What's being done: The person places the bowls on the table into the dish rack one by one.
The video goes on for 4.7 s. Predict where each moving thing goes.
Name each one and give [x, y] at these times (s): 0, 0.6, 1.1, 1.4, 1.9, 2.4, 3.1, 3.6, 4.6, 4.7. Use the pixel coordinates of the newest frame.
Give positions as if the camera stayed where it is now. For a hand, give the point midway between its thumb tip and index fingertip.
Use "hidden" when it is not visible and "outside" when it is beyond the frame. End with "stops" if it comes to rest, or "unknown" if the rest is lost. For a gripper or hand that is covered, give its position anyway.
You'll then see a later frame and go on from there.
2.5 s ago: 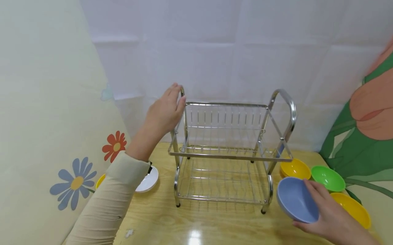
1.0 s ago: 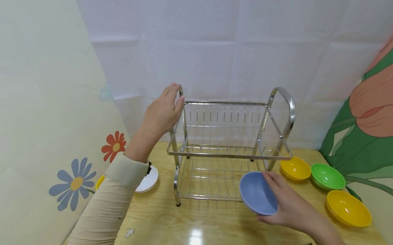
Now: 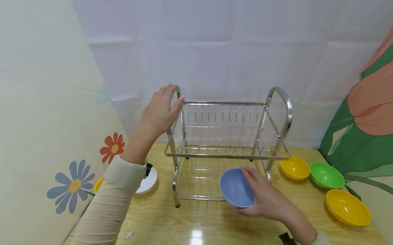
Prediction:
blue bowl: [238, 188] [230, 186] [225, 185] [222, 184] [219, 184] [217, 185] [216, 187] [216, 189] [217, 181] [217, 181]
left hand: [174, 91] [168, 96] [167, 119] [177, 143] [203, 187] [204, 184] [206, 186] [208, 187] [207, 182] [208, 182]
right hand: [231, 189] [223, 188] [218, 186] [217, 185] [214, 185] [213, 186] [211, 187] [213, 188] [221, 166] [220, 166]

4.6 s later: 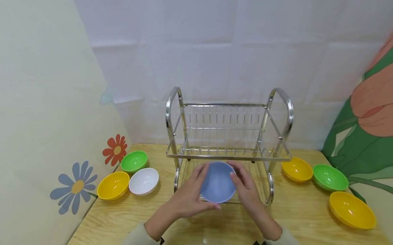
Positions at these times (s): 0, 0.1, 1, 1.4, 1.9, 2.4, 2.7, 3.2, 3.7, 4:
blue bowl: [218, 182] [218, 182] [217, 181] [216, 179] [211, 178] [206, 179] [203, 180] [200, 182] [198, 184] [194, 184]
left hand: [208, 184] [209, 183] [208, 183] [199, 177] [168, 170] [152, 149] [153, 131] [162, 108] [169, 98] [174, 94]
right hand: [222, 167] [221, 168] [214, 167] [213, 166] [205, 164] [198, 164] [194, 165] [190, 173] [187, 172] [184, 173]

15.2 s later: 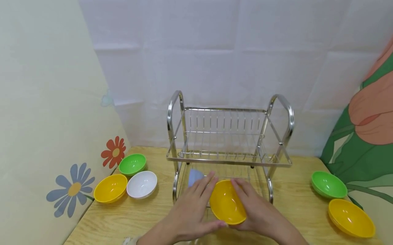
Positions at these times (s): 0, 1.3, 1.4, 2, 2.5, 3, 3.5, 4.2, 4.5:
small yellow bowl: [228, 202] [223, 200] [223, 200] [221, 196] [224, 197] [225, 196] [225, 195] [222, 189] [221, 188]
left hand: [215, 199] [216, 199] [215, 198] [213, 197] [216, 197] [217, 197] [217, 195] [192, 184] [181, 178]
right hand: [224, 203] [218, 201] [220, 200] [232, 179] [226, 179] [223, 178] [224, 176] [220, 171] [218, 171]

